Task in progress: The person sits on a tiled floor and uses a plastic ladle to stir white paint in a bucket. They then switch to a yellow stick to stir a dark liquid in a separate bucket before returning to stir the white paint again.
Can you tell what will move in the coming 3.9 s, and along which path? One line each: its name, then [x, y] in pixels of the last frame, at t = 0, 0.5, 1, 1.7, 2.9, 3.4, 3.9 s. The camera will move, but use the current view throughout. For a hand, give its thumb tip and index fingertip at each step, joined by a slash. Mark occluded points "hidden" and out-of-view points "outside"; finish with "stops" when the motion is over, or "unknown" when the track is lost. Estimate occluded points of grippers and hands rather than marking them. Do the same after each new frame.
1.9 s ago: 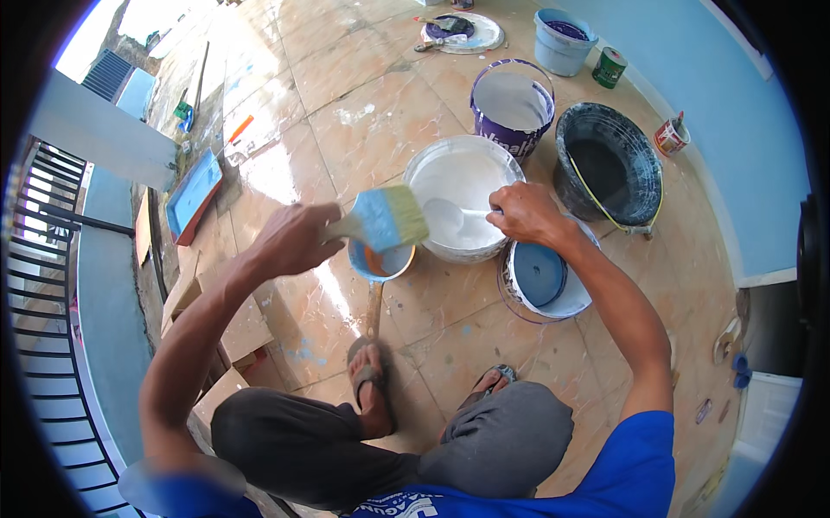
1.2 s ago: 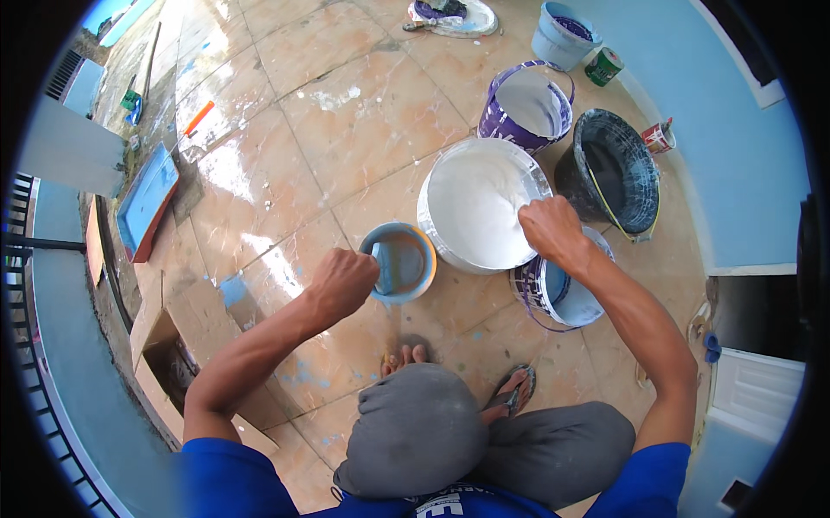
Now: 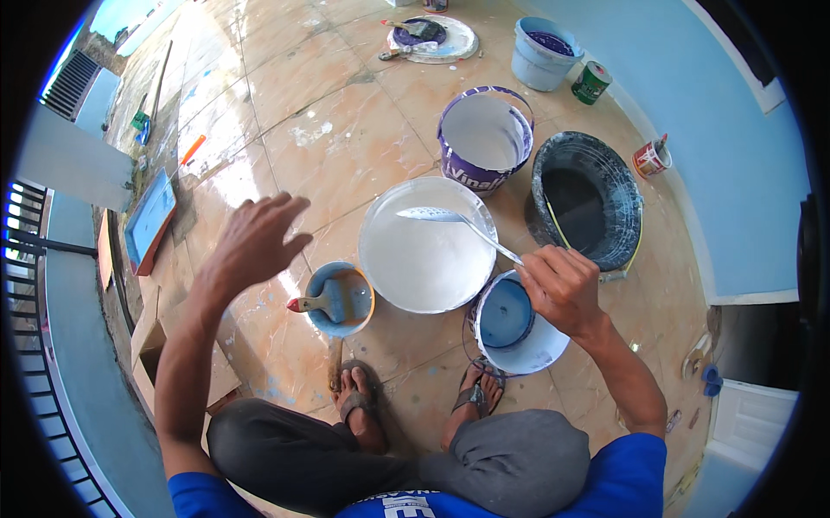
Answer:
slotted ladle with blue handle: [472, 227] [475, 240] [455, 239] [455, 253] [473, 243] [564, 308] [552, 316]
left hand: [303, 238]/[303, 205] [310, 187]/[315, 161] [291, 450]/[293, 451] [349, 441]/[351, 443] [319, 427]/[318, 431] [266, 249]/[269, 246] [484, 223]/[486, 211]
right hand: [524, 270]/[531, 269] [519, 273]/[523, 270] [502, 271]/[505, 265] [500, 282]/[505, 277] [511, 282]/[518, 278] [594, 348]/[603, 336] [606, 304]/[613, 296]

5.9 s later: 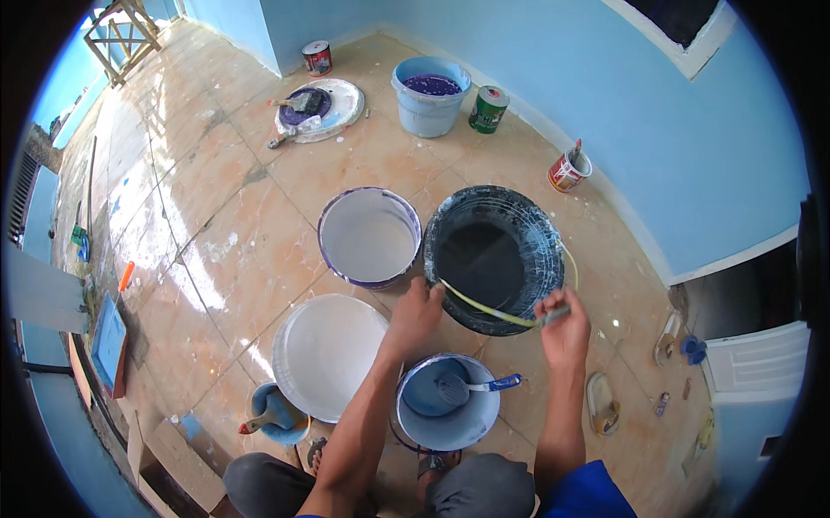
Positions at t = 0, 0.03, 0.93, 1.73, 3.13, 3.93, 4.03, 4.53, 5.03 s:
black bucket with yellow handle: [494, 259] [490, 259] [505, 251] [469, 230] [462, 221] [489, 231] [499, 239] [507, 277] [508, 273]
left hand: [439, 288]/[429, 288] [436, 285]/[430, 286] [455, 291]/[477, 287] [423, 277]/[451, 267] [419, 270]/[445, 263] [439, 268]/[459, 262] [448, 269]/[466, 269] [458, 291]/[442, 300] [255, 231]/[252, 227]
right hand: [570, 287]/[564, 291] [574, 275]/[568, 280] [616, 149]/[613, 170] [537, 80]/[550, 112] [499, 90]/[525, 125] [592, 129]/[594, 152] [600, 141]/[599, 163] [591, 192]/[586, 208] [604, 309]/[610, 303]

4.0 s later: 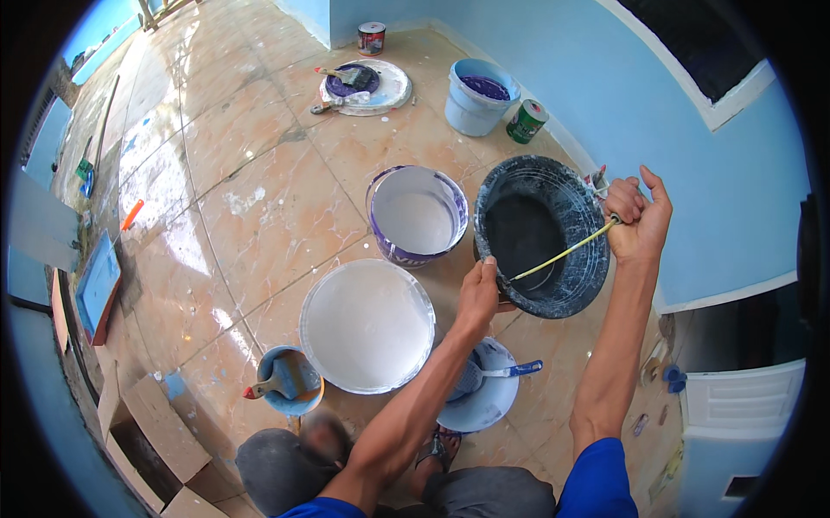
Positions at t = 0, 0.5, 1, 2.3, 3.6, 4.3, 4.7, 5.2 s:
slotted ladle with blue handle: [493, 373] [493, 373] [493, 373] [423, 212] [437, 237] [444, 234] [418, 210] [423, 235]
black bucket with yellow handle: [541, 237] [539, 274] stops
left hand: [489, 258]/[501, 263] [496, 280]/[476, 288] [316, 183]/[310, 180] [375, 213]/[373, 197] stops
right hand: [642, 167]/[638, 185] [622, 210]/[615, 223] [614, 318]/[619, 314] [442, 218]/[444, 216] [450, 235]/[457, 233] [452, 231]/[455, 231] [433, 212]/[441, 210] [434, 233]/[437, 232]

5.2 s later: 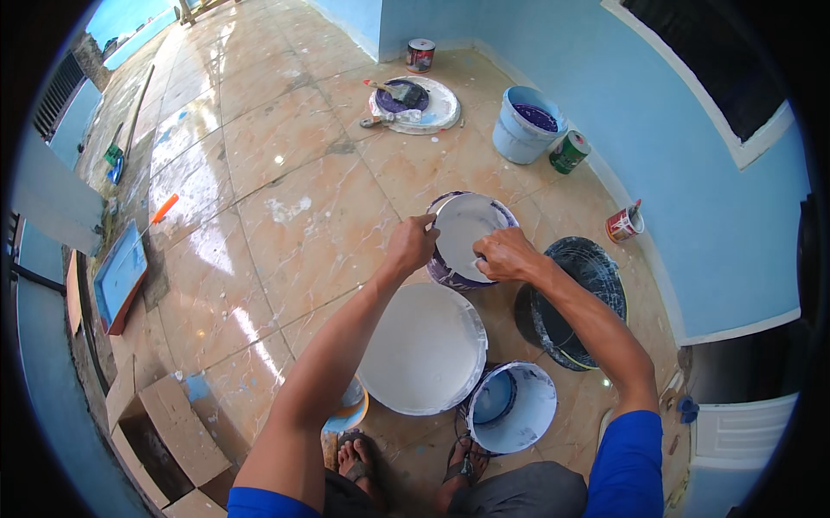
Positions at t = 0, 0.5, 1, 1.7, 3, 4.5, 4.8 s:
slotted ladle with blue handle: [477, 262] [493, 258] [482, 241] hidden [472, 254] hidden [473, 248]

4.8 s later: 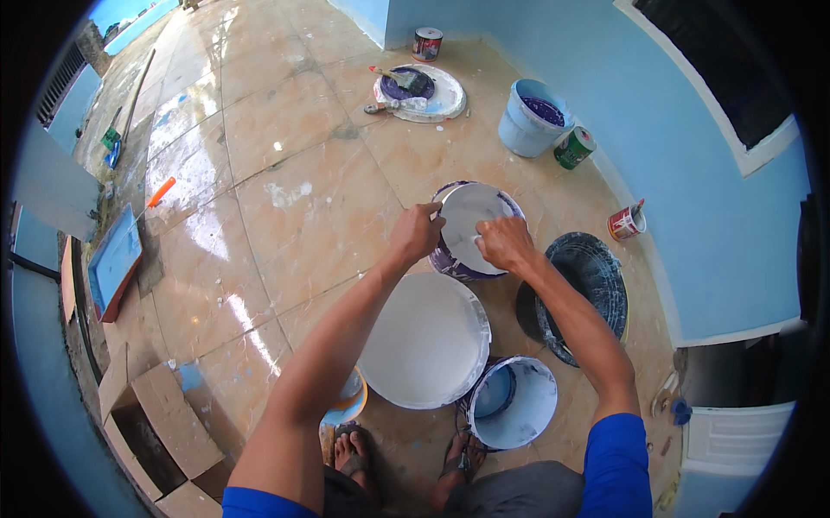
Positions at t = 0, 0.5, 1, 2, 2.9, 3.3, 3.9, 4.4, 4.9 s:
slotted ladle with blue handle: [476, 240] [482, 251] [488, 254] hidden hidden [475, 241] [479, 237] [473, 237] [473, 242]
right hand: [480, 240]/[488, 240] [492, 251]/[496, 248] [496, 252]/[500, 250] [493, 250]/[496, 248] [490, 236]/[492, 234] stops

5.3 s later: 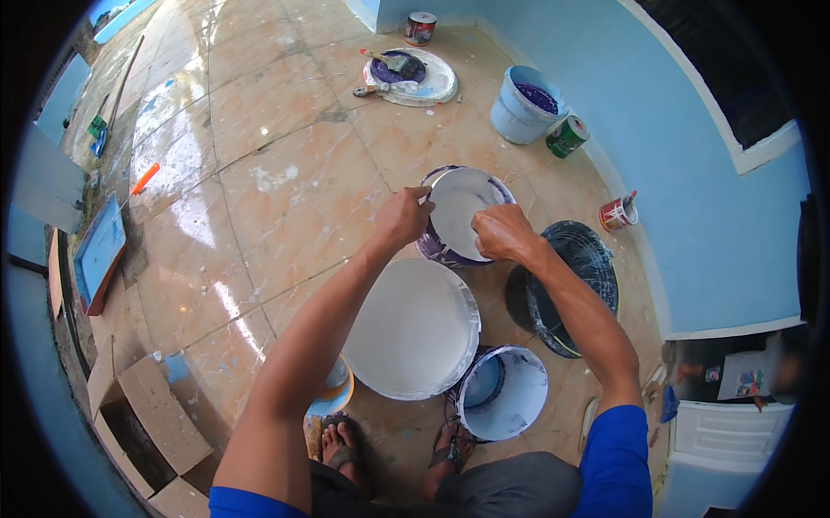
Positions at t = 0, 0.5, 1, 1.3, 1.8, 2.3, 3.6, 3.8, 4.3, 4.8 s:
slotted ladle with blue handle: [476, 243] [475, 233] [474, 223] [474, 217] [470, 216] [465, 219] [473, 237] [481, 240] [479, 221] [484, 239]
right hand: [486, 236]/[488, 232] [490, 232]/[489, 231] [488, 230]/[488, 229] [480, 219]/[483, 218] [480, 218]/[481, 215] [478, 219]/[481, 218] [473, 244]/[473, 239] [491, 241]/[489, 238] [497, 221]/[496, 223] [492, 239]/[496, 237]

